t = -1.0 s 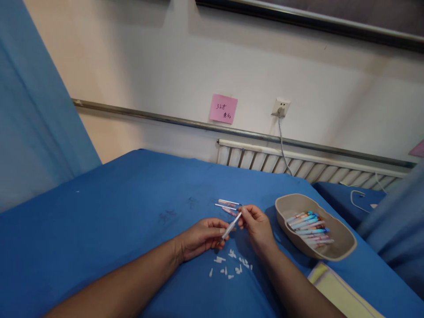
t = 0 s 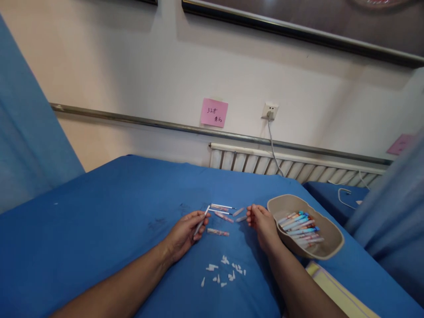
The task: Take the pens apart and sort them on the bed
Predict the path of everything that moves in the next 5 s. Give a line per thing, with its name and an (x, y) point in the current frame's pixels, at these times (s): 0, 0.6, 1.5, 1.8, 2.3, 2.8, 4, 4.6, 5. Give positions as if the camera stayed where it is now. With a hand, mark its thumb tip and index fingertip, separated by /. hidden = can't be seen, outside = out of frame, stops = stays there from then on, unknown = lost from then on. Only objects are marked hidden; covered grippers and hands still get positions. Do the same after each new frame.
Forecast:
translucent pen front barrel: (198, 229) (202, 228) (202, 228) (202, 226) (209, 225) (213, 231) (209, 233) (206, 223) (206, 223)
white pen refill: (205, 214) (208, 213) (208, 215) (208, 212) (217, 219) (222, 225) (217, 229) hidden hidden
pink patterned pen barrel: (218, 232) (218, 232) (218, 232) (217, 232) (240, 214) (237, 214) (229, 222) stops
left hand: (208, 216)/(210, 217) (211, 219)/(212, 214) (211, 220)/(211, 216) (211, 218)/(211, 214) (216, 224)/(216, 222) (220, 231)/(221, 228) (219, 232)/(216, 235) (214, 224)/(212, 224) (214, 225)/(210, 225)
right hand: (252, 204)/(249, 209) (249, 213)/(248, 210) (239, 218)/(236, 218) (223, 238)/(220, 233) (234, 215)/(236, 208) (232, 217)/(235, 208) (229, 221)/(230, 219) (228, 222)/(231, 225) (224, 226)/(227, 225)

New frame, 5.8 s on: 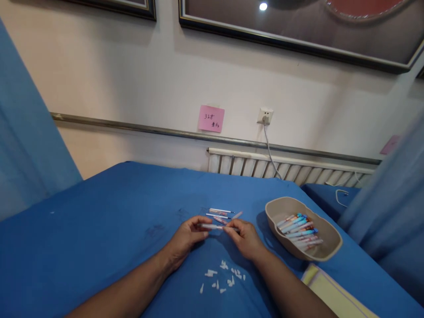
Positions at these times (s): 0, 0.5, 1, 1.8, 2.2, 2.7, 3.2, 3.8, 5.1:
translucent pen front barrel: (211, 226) (211, 228) (212, 229) (214, 230) (218, 224) (267, 205) (290, 222) hidden hidden
pink patterned pen barrel: (230, 229) (227, 230) (226, 230) (227, 230) (236, 219) (288, 197) (305, 219) hidden hidden
translucent pen front barrel: hidden hidden hidden hidden hidden (236, 227) (236, 227) (236, 227) (210, 228)
white pen refill: (217, 216) (217, 216) (217, 216) (217, 216) (217, 216) (217, 216) (217, 216) (217, 216) (240, 212)
left hand: (212, 232)/(209, 223) (212, 228)/(210, 221) (211, 223)/(210, 226) (212, 227)/(211, 222) (214, 229)/(213, 228) (216, 231)/(217, 228) (220, 238)/(219, 234) (216, 234)/(216, 233) (213, 229)/(213, 227)
right hand: (226, 229)/(224, 233) (225, 229)/(224, 235) (226, 229)/(225, 236) (227, 227)/(226, 233) (231, 216)/(232, 218) (284, 196)/(281, 203) (304, 221)/(304, 216) (241, 220)/(236, 214) (232, 214)/(234, 220)

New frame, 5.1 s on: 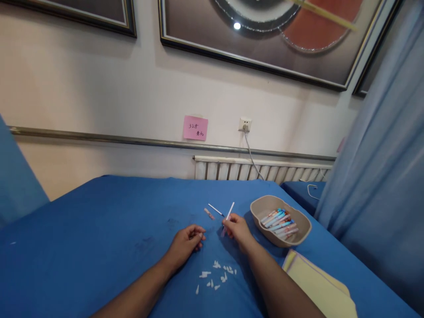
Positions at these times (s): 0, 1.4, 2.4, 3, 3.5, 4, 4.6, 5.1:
translucent pen front barrel: (201, 235) (197, 225) (208, 232) (209, 238) (203, 228) (199, 225) stops
white pen refill: (229, 215) (222, 219) (225, 215) (216, 224) (207, 213) (204, 211) (204, 212) (209, 221)
pink patterned pen barrel: (215, 224) (215, 224) (215, 224) (215, 224) (215, 224) (216, 230) (219, 219) (221, 214)
left hand: (204, 235)/(204, 233) (203, 226)/(199, 224) (210, 231)/(206, 235) (212, 234)/(212, 241) (205, 225)/(207, 228) (202, 224)/(203, 224) (202, 224)/(204, 224) (204, 225)/(202, 227)
right hand: (221, 219)/(223, 224) (224, 215)/(223, 219) (219, 215)/(220, 220) (221, 213)/(219, 209) (232, 210)/(229, 207) (220, 231)/(216, 229) (220, 221)/(222, 221) (226, 216)/(226, 217)

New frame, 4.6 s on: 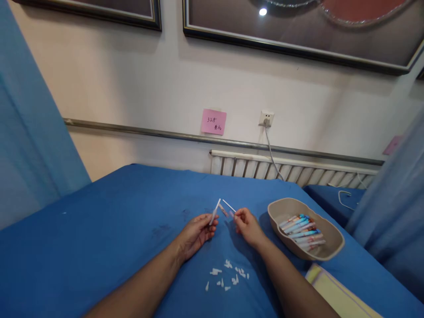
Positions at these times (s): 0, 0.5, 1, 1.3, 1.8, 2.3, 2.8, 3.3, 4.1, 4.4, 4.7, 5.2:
translucent pen front barrel: (213, 218) (212, 219) (212, 221) (211, 222) (214, 221) (217, 222) (219, 223) (219, 221) (220, 215) (238, 199) (297, 211) (295, 221)
white pen refill: (217, 206) (223, 215) hidden hidden hidden hidden hidden hidden hidden hidden hidden hidden
pink patterned pen barrel: (233, 216) (236, 212) (230, 222) (229, 223) (232, 222) (232, 223) (232, 223) (234, 222) (242, 211) (263, 200) (321, 209) (314, 219)
left hand: (215, 217)/(218, 217) (217, 219)/(215, 220) (220, 222)/(218, 223) (219, 221)/(216, 224) (219, 225)/(217, 218) (217, 219)/(216, 219) (219, 223)/(216, 224) (217, 219)/(214, 221) (219, 220)/(216, 215) (219, 219)/(222, 213) (220, 219)/(221, 215) (220, 223)/(221, 218)
right hand: (234, 217)/(235, 217) (240, 212)/(240, 214) (232, 220)/(234, 220) (230, 218)/(232, 221) (231, 222)/(230, 223) (230, 222)/(228, 225) (230, 222)/(229, 225) (230, 219)/(231, 224) (236, 207)/(237, 212) (263, 196)/(261, 203) (314, 203)/(319, 213) (307, 219)/(313, 226)

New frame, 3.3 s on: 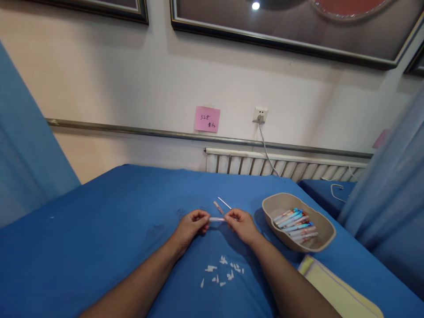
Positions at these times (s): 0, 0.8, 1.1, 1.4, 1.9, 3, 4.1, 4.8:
translucent pen front barrel: (214, 219) (214, 213) (232, 196) (290, 206) (289, 216) hidden hidden hidden
pink patterned pen barrel: (227, 220) (232, 210) (249, 198) (306, 204) (303, 213) hidden hidden hidden
translucent pen front barrel: (234, 211) (234, 211) (234, 211) (234, 211) (234, 211) hidden (225, 203) (212, 212)
white pen refill: (225, 203) (225, 203) (225, 203) (225, 203) (225, 203) (221, 196) (226, 210) (240, 203)
left hand: (211, 217)/(209, 220) (213, 219)/(210, 214) (213, 218)/(216, 212) (214, 218)/(216, 213) (215, 221)/(215, 217) (210, 217)/(210, 216) (211, 217)/(211, 215) (214, 219)/(214, 219)
right hand: (225, 217)/(226, 222) (230, 204)/(231, 209) (256, 193)/(254, 200) (306, 198)/(311, 207) (300, 213)/(306, 220) (224, 206)/(225, 201) (227, 205)/(228, 210) (236, 202)/(231, 206)

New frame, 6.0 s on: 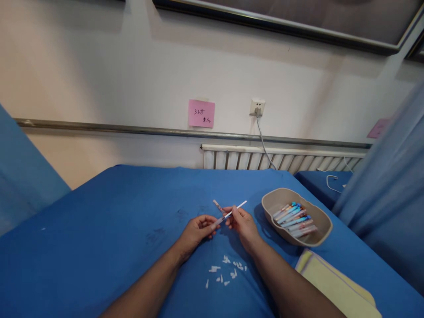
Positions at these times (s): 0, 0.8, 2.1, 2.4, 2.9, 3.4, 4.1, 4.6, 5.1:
translucent pen front barrel: (217, 223) (217, 221) (209, 219) (211, 222) (211, 223) (205, 221) (207, 223) (209, 223) (214, 226)
white pen refill: (235, 209) (227, 214) (218, 209) (224, 214) (224, 218) (217, 222) hidden hidden hidden
pink patterned pen barrel: (219, 207) (219, 207) (226, 206) (243, 208) (241, 210) (231, 222) (227, 224) stops
left hand: (219, 226)/(218, 224) (216, 222)/(216, 222) (210, 222)/(211, 218) (215, 224)/(216, 221) (216, 225)/(217, 223) (213, 221)/(213, 222) (215, 224)/(215, 223) (215, 225)/(215, 217) (216, 224)/(214, 225)
right hand: (234, 207)/(225, 210) (232, 207)/(230, 210) (225, 210)/(225, 209) (243, 207)/(244, 208) (239, 209)/(239, 210) (227, 222)/(229, 222) (226, 227)/(226, 228) stops

